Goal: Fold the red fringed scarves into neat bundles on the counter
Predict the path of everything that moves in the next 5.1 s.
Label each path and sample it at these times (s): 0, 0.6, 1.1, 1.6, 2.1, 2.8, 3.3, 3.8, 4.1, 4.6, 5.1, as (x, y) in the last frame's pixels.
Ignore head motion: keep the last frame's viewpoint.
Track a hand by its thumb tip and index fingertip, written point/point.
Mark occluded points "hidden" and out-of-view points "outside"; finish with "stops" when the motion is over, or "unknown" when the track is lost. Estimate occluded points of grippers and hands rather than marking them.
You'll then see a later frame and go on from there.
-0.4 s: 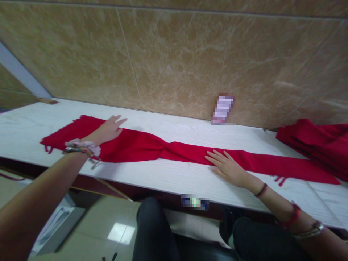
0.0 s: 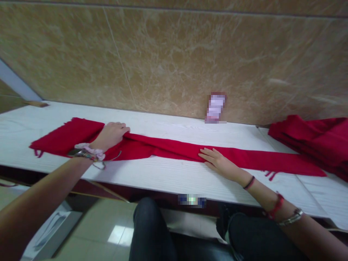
left hand: (124, 136)/(130, 137) (127, 143)/(133, 135) (130, 150)/(134, 147) (124, 141)/(128, 141) (121, 138)/(122, 140) (123, 151)/(133, 149) (121, 148)/(141, 147) (137, 149)/(153, 147) (135, 154)/(153, 149) (134, 147)/(148, 139) (127, 145)/(145, 143)
right hand: (205, 163)/(197, 156) (213, 160)/(197, 158) (213, 160)/(198, 158) (213, 160)/(198, 158) (214, 162)/(200, 159) stops

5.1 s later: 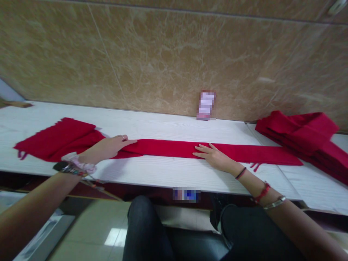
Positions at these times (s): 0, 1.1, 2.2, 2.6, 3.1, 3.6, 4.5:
left hand: (118, 144)/(136, 142) (111, 153)/(122, 150) (156, 146)/(153, 146) (161, 147)/(162, 144) (156, 154)/(164, 148) (164, 156)/(172, 148) (184, 158)/(191, 150)
right hand: (206, 157)/(192, 155) (197, 158)/(189, 153) (179, 158)/(175, 148) (178, 157)/(175, 149) (181, 159)/(179, 147) (194, 156)/(193, 144) (220, 156)/(215, 146)

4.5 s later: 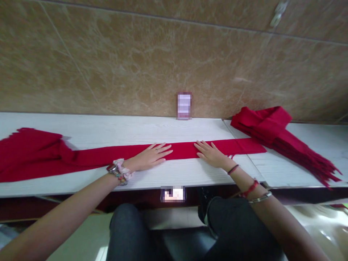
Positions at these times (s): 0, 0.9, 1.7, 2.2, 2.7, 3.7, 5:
red fringed scarf: (125, 154) (124, 155) (125, 154) (122, 154) (139, 153) (163, 142) (163, 150)
left hand: (164, 159)/(172, 151) (180, 154)/(184, 149) (178, 149)/(180, 146) (174, 148)/(172, 147) (183, 138)/(179, 140) (232, 149)/(233, 137) (227, 150)/(234, 143)
right hand: (200, 153)/(195, 144) (212, 155)/(208, 154) (210, 154)/(206, 153) (179, 159)/(176, 159) (183, 149)/(179, 144) (258, 147)/(248, 139) (269, 146)/(255, 137)

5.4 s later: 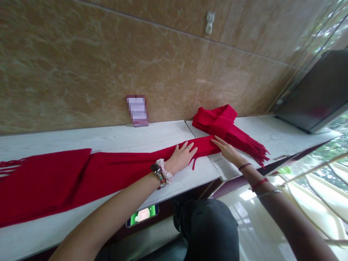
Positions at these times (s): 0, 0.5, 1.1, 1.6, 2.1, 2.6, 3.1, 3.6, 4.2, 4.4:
left hand: (190, 156)/(197, 150) (171, 155)/(183, 149) (175, 150)/(187, 146) (197, 159)/(200, 147) (191, 161)/(192, 150) (174, 162)/(183, 152) (174, 160)/(184, 156) (170, 157)/(182, 150) (174, 160)/(188, 151) (191, 153)/(196, 145)
right hand: (223, 149)/(212, 141) (221, 141)/(208, 134) (226, 143)/(214, 133) (225, 149)/(216, 140) (218, 147)/(206, 138) (218, 150)/(207, 144) (215, 152)/(206, 149) (222, 156)/(209, 150) (220, 153)/(208, 146) (204, 146)/(200, 140)

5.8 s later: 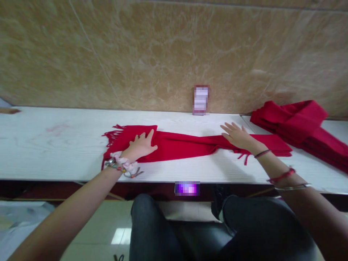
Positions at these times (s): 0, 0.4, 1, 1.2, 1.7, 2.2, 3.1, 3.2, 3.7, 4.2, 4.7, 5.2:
red fringed scarf: (190, 146) (185, 147) (179, 147) (177, 147) (174, 148) (170, 145) (172, 146) (172, 145) (168, 145) stops
left hand: (155, 144)/(151, 129) (117, 135)/(132, 124) unknown
right hand: (221, 137)/(216, 130) (199, 149)/(194, 137) (201, 148)/(197, 138) (202, 147)/(198, 138) (210, 145)/(205, 146) (222, 148)/(211, 146) (220, 147)/(212, 148) (220, 148)/(213, 148) (226, 149)/(214, 146) (223, 146)/(219, 147) (226, 145)/(224, 147) (226, 149)/(216, 147)

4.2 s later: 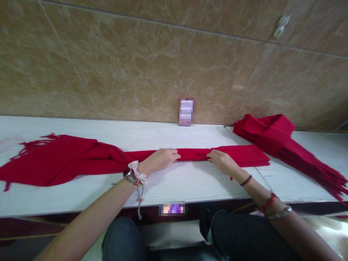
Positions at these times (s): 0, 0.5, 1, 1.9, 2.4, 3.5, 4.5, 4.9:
left hand: (176, 159)/(179, 160) (172, 158)/(178, 158) (179, 167)/(188, 160) (179, 166)/(185, 156) (178, 165)/(185, 156) (177, 162)/(181, 152) (174, 160)/(176, 149) (178, 163)/(181, 153)
right hand: (209, 159)/(206, 160) (212, 157)/(210, 160) (212, 162)/(202, 160) (199, 159)/(195, 149) (196, 161)/(195, 151) (187, 164)/(186, 153) (194, 160)/(193, 151) (191, 161)/(190, 152)

